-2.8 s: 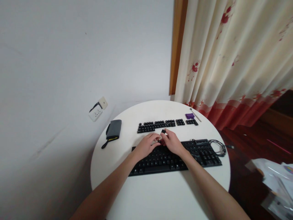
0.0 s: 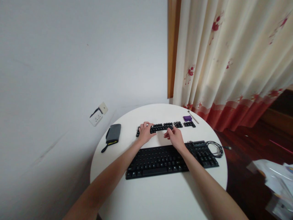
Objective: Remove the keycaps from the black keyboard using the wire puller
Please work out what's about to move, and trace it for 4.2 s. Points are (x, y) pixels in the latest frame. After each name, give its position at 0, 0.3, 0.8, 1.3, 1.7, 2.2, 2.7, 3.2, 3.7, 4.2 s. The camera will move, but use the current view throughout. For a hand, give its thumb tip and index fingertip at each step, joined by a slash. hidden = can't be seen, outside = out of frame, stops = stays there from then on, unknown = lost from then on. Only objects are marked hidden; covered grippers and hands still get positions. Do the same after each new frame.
wire keycap puller: (170, 129) (170, 129) (168, 129) (164, 137) (160, 146) (159, 153) (160, 148) (161, 146) (165, 138) (166, 135)
black keycap: hidden hidden hidden hidden hidden hidden hidden (159, 155) (159, 147) (160, 144)
left hand: (155, 134)/(154, 125) (155, 134)/(153, 125) (156, 147)/(157, 149) (157, 151)/(158, 153) (158, 154)/(157, 157) (155, 160)/(158, 160) (161, 165)/(160, 159) (160, 162)/(160, 159) (161, 150)/(161, 148) (161, 146)/(161, 144)
right hand: (168, 128)/(167, 132) (168, 128)/(167, 132) (165, 130)/(166, 133) (161, 138)/(165, 145) (160, 149)/(164, 154) (161, 157)/(165, 160) (158, 152)/(159, 159) (158, 149)/(159, 156) (162, 140)/(163, 146) (163, 137)/(163, 143)

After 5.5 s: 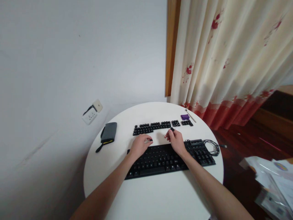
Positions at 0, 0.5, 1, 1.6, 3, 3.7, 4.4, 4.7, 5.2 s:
wire keycap puller: (172, 130) (172, 130) (172, 129) (172, 129) (171, 131) (165, 137) (159, 153) (160, 148) (161, 144)
black keycap: (151, 140) (156, 134) (155, 131) stops
left hand: (153, 142)/(152, 140) (158, 136)/(157, 135) (156, 133)/(156, 126) (155, 132)/(155, 124) (154, 132)/(158, 131) (152, 140)/(155, 140) (160, 164)/(157, 159) (163, 163)/(159, 160) (162, 158)/(161, 157)
right hand: (169, 129)/(166, 137) (170, 129)/(167, 137) (170, 129)/(167, 137) (170, 129)/(166, 136) (168, 130)/(166, 137) (162, 139)/(164, 143) (160, 160)/(161, 162) (160, 153)/(159, 157) (159, 146)/(161, 152)

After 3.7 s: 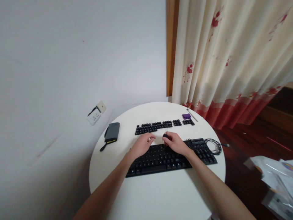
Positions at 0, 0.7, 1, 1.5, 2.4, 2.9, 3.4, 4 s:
wire keycap puller: (165, 136) (160, 152) (160, 147) (162, 142) (165, 135) (166, 133) (175, 128) (176, 127)
black keycap: hidden hidden hidden (160, 152) (160, 145) (161, 145) (151, 139) (161, 133)
left hand: (153, 139)/(156, 139) (160, 162)/(158, 158) (163, 161)/(160, 158) (163, 156)/(162, 155) (160, 146)/(163, 144) (161, 146)/(165, 144) (154, 140)/(154, 139) (162, 134)/(162, 133)
right hand: (163, 138)/(164, 142) (161, 158)/(161, 160) (161, 152)/(160, 155) (160, 145)/(162, 150) (162, 136)/(163, 141) (163, 135)/(164, 140) (171, 126)/(172, 132) (173, 125)/(173, 131)

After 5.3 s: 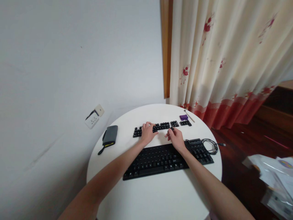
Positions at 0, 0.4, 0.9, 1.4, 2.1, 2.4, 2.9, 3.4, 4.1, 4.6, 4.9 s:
wire keycap puller: (172, 129) (171, 129) (164, 141) (161, 150) (163, 145) (163, 144) (164, 136) (164, 135) (164, 135) (170, 131) (172, 130)
black keycap: hidden hidden hidden hidden hidden (160, 152) (158, 144) stops
left hand: (157, 133)/(155, 126) (156, 131)/(154, 125) (159, 150)/(161, 152) (159, 154)/(160, 158) (165, 161)/(163, 157) (164, 159)/(163, 157) (160, 148)/(160, 144) (160, 146)/(163, 145) (160, 147)/(162, 145) (160, 146)/(160, 145) (159, 147)/(159, 145)
right hand: (169, 128)/(169, 134) (167, 129)/(167, 135) (161, 144)/(163, 150) (162, 156)/(167, 159) (160, 150)/(162, 155) (160, 147)/(163, 153) (161, 138)/(161, 143) (161, 136)/(162, 141) (161, 136)/(162, 142) (166, 131)/(166, 137) (168, 129)/(167, 135)

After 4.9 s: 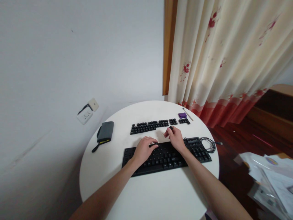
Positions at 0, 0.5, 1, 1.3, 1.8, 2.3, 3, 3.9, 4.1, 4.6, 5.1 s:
wire keycap puller: (171, 128) (174, 126) (175, 126) (175, 126) (175, 126) (174, 126) (165, 145) (166, 142) (166, 138) (165, 134) (164, 134)
black keycap: (156, 144) (159, 132) (158, 129) stops
black keycap: hidden hidden hidden hidden hidden hidden hidden (165, 152) (163, 149) (159, 143) (159, 144)
left hand: (157, 145)/(158, 144) (160, 134)/(160, 133) (159, 132)/(158, 126) (158, 130)/(157, 124) (157, 130)/(156, 123) (156, 131)/(156, 125) (161, 152)/(163, 155) (167, 157)/(165, 155) (166, 153)/(164, 152) (160, 146)/(162, 144) (159, 145)/(162, 144)
right hand: (168, 127)/(166, 133) (171, 125)/(169, 131) (171, 125)/(169, 131) (171, 125)/(169, 131) (171, 125)/(169, 131) (170, 126)/(169, 131) (164, 151)/(165, 154) (162, 145)/(166, 150) (162, 141)/(165, 146) (161, 135)/(162, 142) (160, 135)/(161, 141)

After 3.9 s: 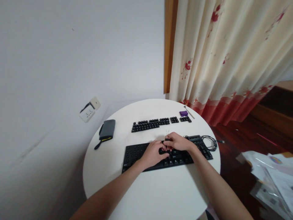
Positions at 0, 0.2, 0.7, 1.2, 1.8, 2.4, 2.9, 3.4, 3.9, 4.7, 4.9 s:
wire keycap puller: (167, 139) (167, 136) (166, 132) (165, 132) (166, 131) (165, 131) (168, 128) (182, 123) stops
black keycap: (165, 150) (164, 146) (160, 141) (159, 142) (160, 142) (160, 142) (159, 139) (163, 134) (162, 128) (161, 125) (160, 125)
left hand: (168, 155)/(166, 153) (166, 150)/(165, 149) (161, 143)/(163, 142) (160, 143)/(163, 142) (160, 143)/(163, 141) (161, 143)/(164, 142) (160, 141)/(161, 140) (163, 135)/(164, 134) (163, 129)/(162, 125) (162, 127)/(160, 120) (162, 127)/(160, 120)
right hand: (163, 143)/(167, 148) (163, 139)/(166, 143) (162, 133)/(163, 139) (161, 133)/(162, 139) (162, 132)/(163, 139) (162, 132)/(164, 140) (165, 128)/(165, 135) (179, 119)/(175, 126) stops

